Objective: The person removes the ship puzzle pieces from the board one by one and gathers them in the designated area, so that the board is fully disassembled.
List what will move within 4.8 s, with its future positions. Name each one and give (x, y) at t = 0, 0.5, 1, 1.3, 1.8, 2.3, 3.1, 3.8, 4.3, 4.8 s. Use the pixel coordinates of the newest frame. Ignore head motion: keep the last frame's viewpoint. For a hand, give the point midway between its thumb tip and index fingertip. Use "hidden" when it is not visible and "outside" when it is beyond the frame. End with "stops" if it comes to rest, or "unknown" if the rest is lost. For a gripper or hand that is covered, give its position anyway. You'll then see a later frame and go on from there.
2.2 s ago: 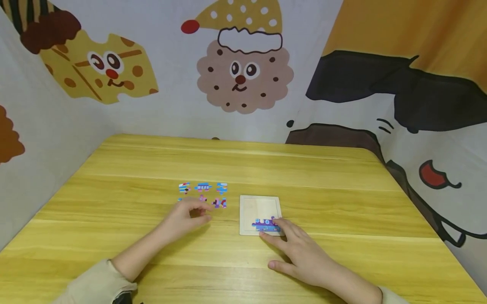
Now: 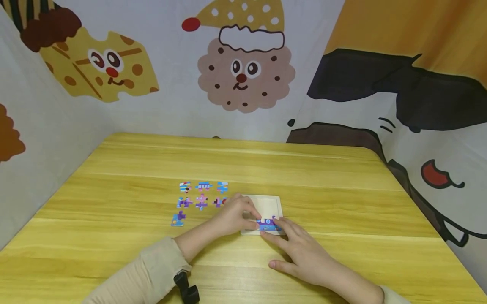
blue and purple ship hull edge puzzle piece: (264, 225) (264, 225) (265, 224) (264, 224) (263, 223) (260, 219) (240, 217) (219, 216) (204, 218) (199, 219)
left hand: (261, 225) (261, 226) (262, 225) (262, 225) (262, 223) (258, 215) (239, 215) (217, 213) (202, 215) (197, 216)

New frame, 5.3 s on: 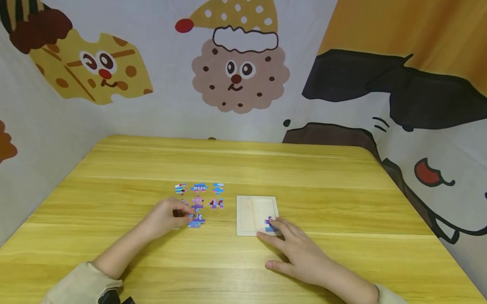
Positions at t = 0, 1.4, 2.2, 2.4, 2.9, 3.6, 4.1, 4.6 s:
left hand: (193, 220) (195, 221) (210, 222) (218, 223) (240, 224) (258, 220) (268, 221) (272, 224)

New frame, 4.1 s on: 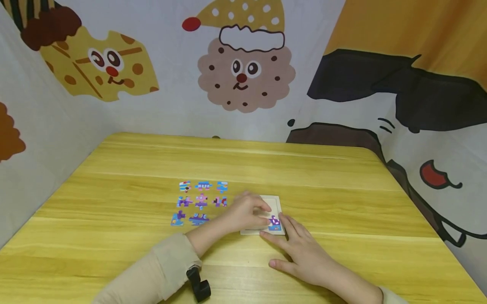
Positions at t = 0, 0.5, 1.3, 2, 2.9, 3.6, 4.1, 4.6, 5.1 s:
blue corner puzzle piece with purple life ring: (275, 223) (275, 223) (275, 223) (275, 222) (271, 217) (245, 215) (231, 217) (223, 219) (219, 219)
left hand: (272, 220) (276, 223) (277, 225) (277, 223) (274, 213) (248, 212) (234, 214) (226, 216) (223, 217)

